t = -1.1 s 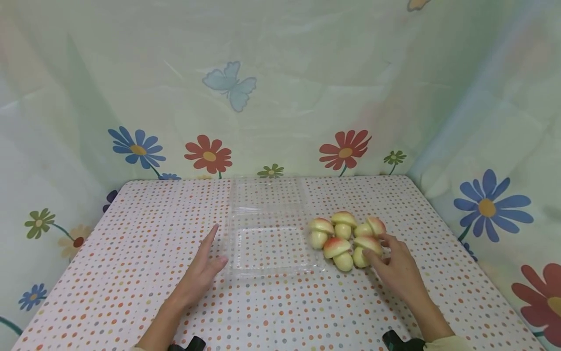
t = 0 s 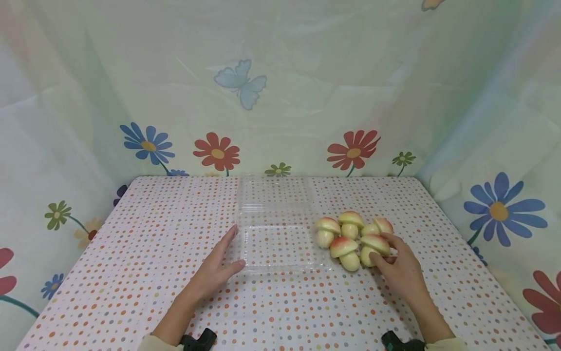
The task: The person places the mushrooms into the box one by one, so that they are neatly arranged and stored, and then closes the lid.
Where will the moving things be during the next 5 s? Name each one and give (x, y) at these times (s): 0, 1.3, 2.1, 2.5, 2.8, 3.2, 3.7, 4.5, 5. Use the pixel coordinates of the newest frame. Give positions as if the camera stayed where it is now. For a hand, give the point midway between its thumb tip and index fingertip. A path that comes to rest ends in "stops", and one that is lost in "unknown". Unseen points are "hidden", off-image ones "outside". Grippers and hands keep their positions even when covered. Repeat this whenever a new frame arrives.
red-capped toy mushroom: (373, 249) (371, 233) (345, 221) (331, 218) (321, 216) (310, 215) (297, 215) (273, 216) (264, 218)
right hand: (389, 244) (388, 227) (361, 216) (346, 213) (336, 212) (325, 211) (310, 211) (285, 213) (276, 214)

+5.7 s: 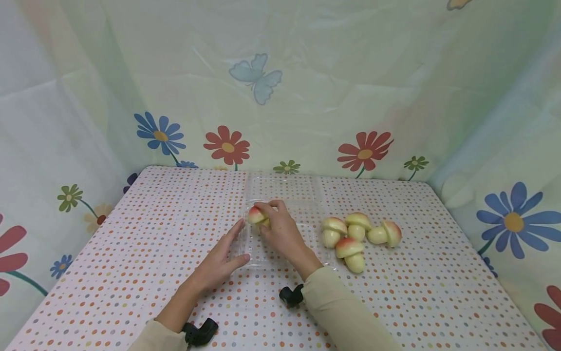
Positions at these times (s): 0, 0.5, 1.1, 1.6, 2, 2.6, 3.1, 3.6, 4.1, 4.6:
right hand: (271, 215) (270, 220) (268, 220) (270, 218) (274, 214) (291, 211) (305, 212) (322, 214) (345, 216) (360, 231)

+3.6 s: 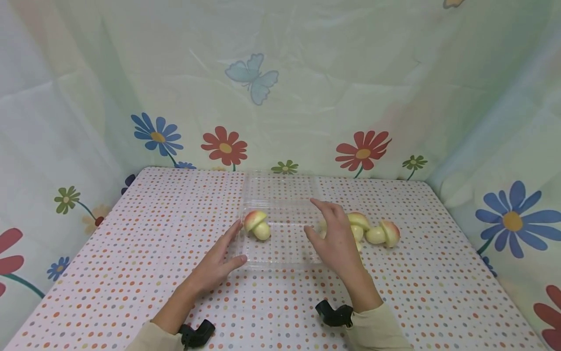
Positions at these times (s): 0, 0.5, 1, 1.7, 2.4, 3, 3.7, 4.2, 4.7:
red-capped toy mushroom: (349, 254) (349, 254) (349, 254) (346, 253) (347, 252) (351, 247) (353, 231) (347, 220) (335, 216)
right hand: (320, 214) (343, 216) (359, 231) (358, 247) (361, 247) (365, 241) (367, 225) (362, 216) (350, 211)

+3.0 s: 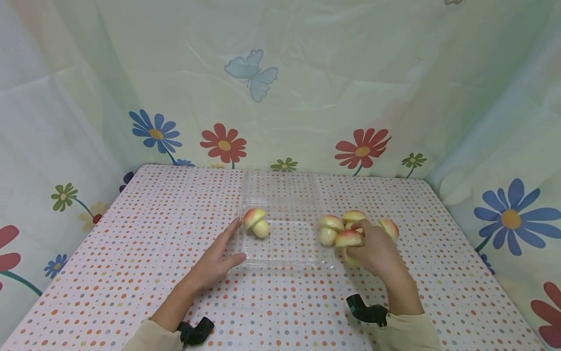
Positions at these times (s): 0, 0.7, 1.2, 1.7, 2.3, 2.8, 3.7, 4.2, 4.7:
red-capped toy mushroom: (350, 245) (352, 229) (347, 218) (334, 214) (323, 213) (311, 211) (293, 213) (284, 217) (280, 220)
right hand: (364, 239) (366, 223) (361, 214) (349, 209) (336, 208) (324, 207) (305, 208) (297, 214) (291, 217)

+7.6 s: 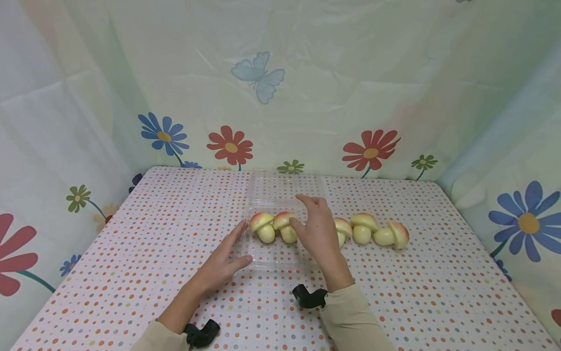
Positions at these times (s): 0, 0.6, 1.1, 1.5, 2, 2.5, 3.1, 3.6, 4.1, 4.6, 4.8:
red-capped toy mushroom: (341, 231) (341, 231) (341, 231) (341, 231) (341, 231) (335, 232) (337, 232) (339, 230) (344, 225) (349, 216) (350, 211)
right hand: (306, 207) (322, 201) (336, 201) (346, 205) (353, 214) (353, 224) (350, 223) (352, 221) (357, 217) (362, 209) (362, 205)

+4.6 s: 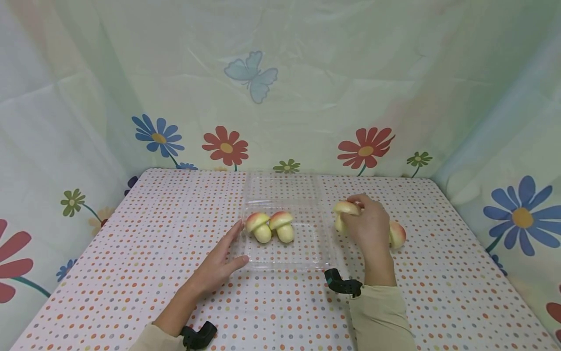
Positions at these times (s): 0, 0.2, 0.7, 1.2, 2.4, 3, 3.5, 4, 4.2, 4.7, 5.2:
red-capped toy mushroom: (345, 214) (346, 210) (336, 207) (329, 207) (310, 212) (307, 218) (306, 221) (306, 224) stops
right hand: (359, 208) (359, 203) (347, 201) (342, 200) (321, 207) (317, 213) (317, 216) stops

